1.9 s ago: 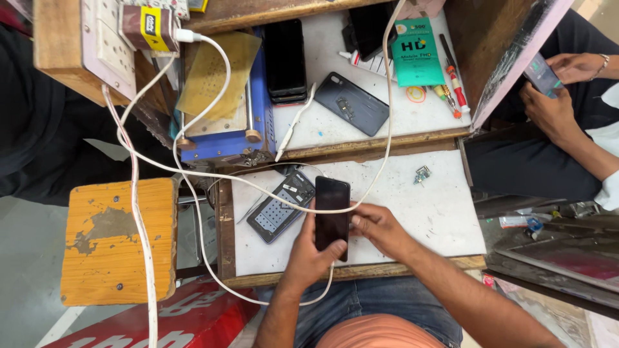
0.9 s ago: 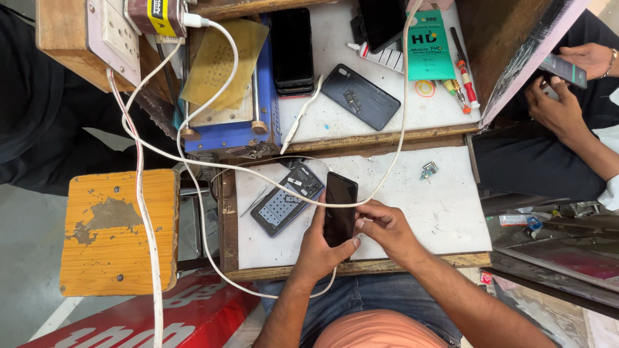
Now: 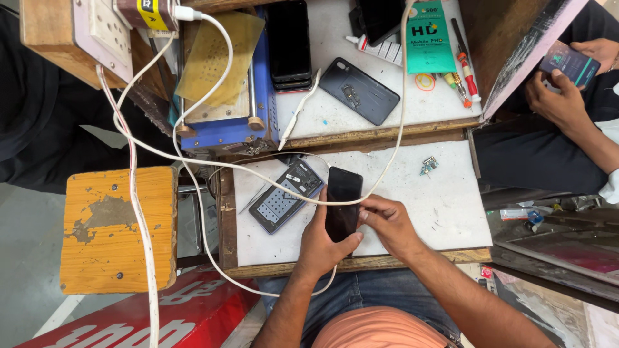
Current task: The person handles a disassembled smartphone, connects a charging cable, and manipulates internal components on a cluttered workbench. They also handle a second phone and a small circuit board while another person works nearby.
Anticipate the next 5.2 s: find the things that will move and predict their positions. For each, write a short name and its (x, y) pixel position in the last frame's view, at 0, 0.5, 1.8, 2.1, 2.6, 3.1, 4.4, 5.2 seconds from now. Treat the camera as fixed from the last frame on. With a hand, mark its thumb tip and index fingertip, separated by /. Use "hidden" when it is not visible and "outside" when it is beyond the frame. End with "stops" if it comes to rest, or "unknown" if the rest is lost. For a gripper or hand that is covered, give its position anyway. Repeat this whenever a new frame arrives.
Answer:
black smartphone: (343, 205) (319, 210) (354, 205) (347, 214) stops
white charging cable with thick plugs: (191, 174) (191, 174) (191, 174) (191, 174) (191, 174) (179, 139) (202, 188) (204, 173)
left hand: (360, 238)/(328, 186) (301, 225)/(336, 216) (355, 239)/(336, 195) (316, 232)/(302, 211) (207, 269)/(208, 261) (231, 258)/(235, 246) (320, 249)/(316, 240) (284, 266)/(273, 253)
right hand: (360, 214)/(352, 202) (345, 223)/(338, 195) (385, 200)/(383, 186) (394, 200)/(390, 187) (393, 201)/(388, 190) (391, 202)/(384, 194) (389, 217)/(388, 204) (419, 294)/(408, 289)

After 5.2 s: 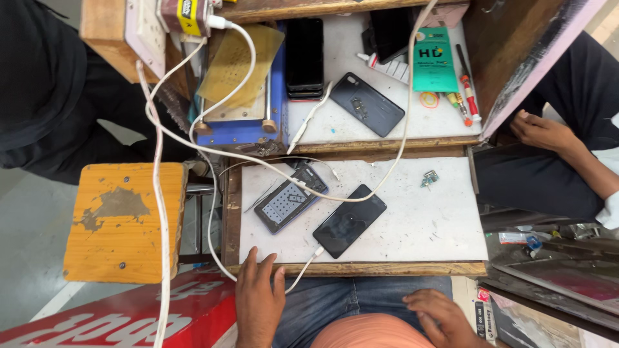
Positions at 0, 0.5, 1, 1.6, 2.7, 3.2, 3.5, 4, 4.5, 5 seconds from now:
left hand: (282, 270)/(272, 256) outside/(415, 337) outside (369, 278)/(369, 264) (356, 275)/(358, 271) (358, 276)/(358, 273) (359, 277)/(358, 273) (360, 278)/(360, 275) (310, 241)/(307, 227) (318, 233)/(303, 196)
right hand: (414, 308)/(404, 303) (418, 311)/(402, 303) (418, 305)/(403, 298) (413, 303)/(397, 297) (410, 297)/(395, 292) (411, 299)/(395, 292) (410, 301)/(395, 294) stops

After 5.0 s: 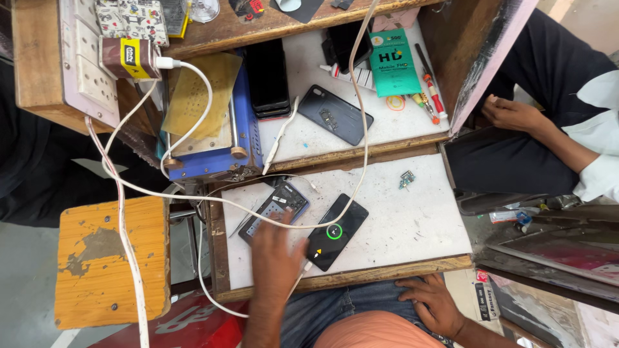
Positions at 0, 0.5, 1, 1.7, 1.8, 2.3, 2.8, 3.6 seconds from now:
black smartphone: (335, 232) (334, 227) (275, 215) stops
left hand: (309, 243)/(289, 209) (339, 251)/(322, 216) (287, 233)/(262, 212) (334, 236)/(325, 210) (349, 244)/(344, 218) (351, 245)/(349, 239) (351, 241)/(350, 236) (349, 240)/(348, 235)
right hand: (412, 300)/(395, 295) (412, 301)/(396, 296) (410, 302)/(395, 296) (380, 290)/(371, 284) (378, 300)/(367, 291) outside (534, 213)/(576, 148) (499, 160)/(516, 137)

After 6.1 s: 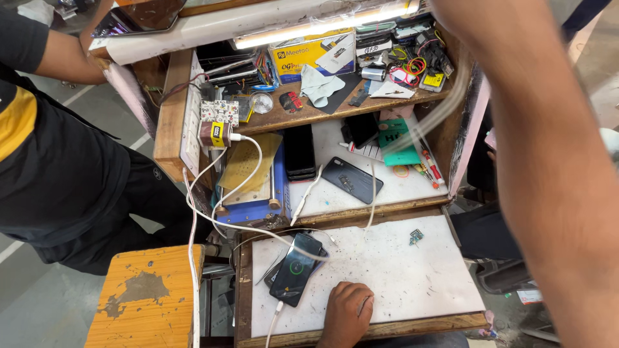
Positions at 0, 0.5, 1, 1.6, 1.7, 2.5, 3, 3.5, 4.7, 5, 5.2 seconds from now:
gold phone with back cover off: hidden (375, 257) (351, 309) (347, 278) (330, 237) outside (363, 317) (368, 288) stops
thin white charging cable: hidden (268, 313) (237, 324) (258, 287) (226, 266) (162, 308) (249, 298) (217, 305) stops
left hand: (372, 298)/(371, 295) (364, 346)/(362, 309) (349, 324)/(349, 298) outside/(277, 322) outside/(238, 338) outside (338, 319)/(337, 310) (229, 343)/(209, 336) (264, 269)/(246, 248) (295, 248)/(290, 225) (283, 260)/(279, 245)

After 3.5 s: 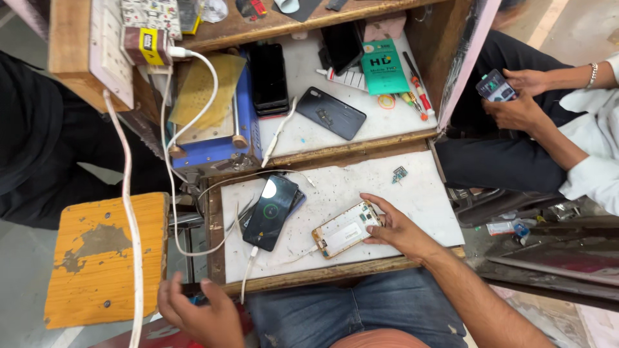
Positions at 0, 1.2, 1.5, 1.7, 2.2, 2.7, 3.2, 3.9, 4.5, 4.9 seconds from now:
thin white charging cable: (189, 254) (189, 254) (190, 258) (189, 257) (193, 257) (192, 257) (180, 265) stops
left hand: (205, 290)/(183, 284) (235, 216)/(214, 195) (268, 192)/(262, 168) (258, 206)/(252, 190) (246, 188)/(231, 174) (246, 162)/(235, 152) (238, 154)/(234, 148) (320, 247)/(317, 235) (363, 230)/(365, 225) (365, 226)/(365, 221)
right hand: (368, 230)/(362, 198) (383, 230)/(382, 215) (381, 230)/(380, 218) (381, 231)/(382, 219) (385, 232)/(386, 222) (380, 231)/(382, 223) (378, 229)/(380, 219) (378, 232)/(381, 223) stops

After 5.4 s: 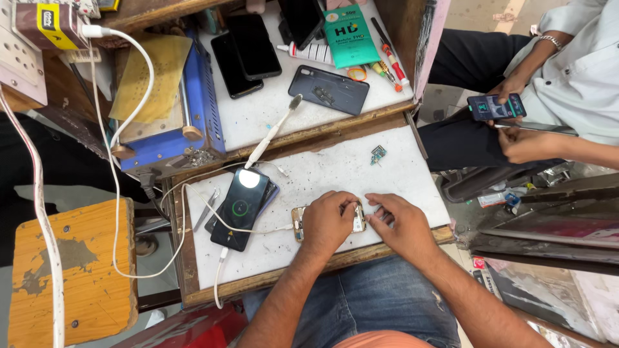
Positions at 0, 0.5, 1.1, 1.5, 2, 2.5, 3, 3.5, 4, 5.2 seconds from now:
right hand: (369, 219)/(367, 195) (364, 223)/(363, 193) (365, 223)/(363, 193) (365, 210)/(363, 201) (365, 208)/(365, 202) (367, 209)/(362, 204) (365, 207)/(363, 202) (369, 201)/(367, 196) (364, 241)/(367, 186) (361, 239)/(363, 196)

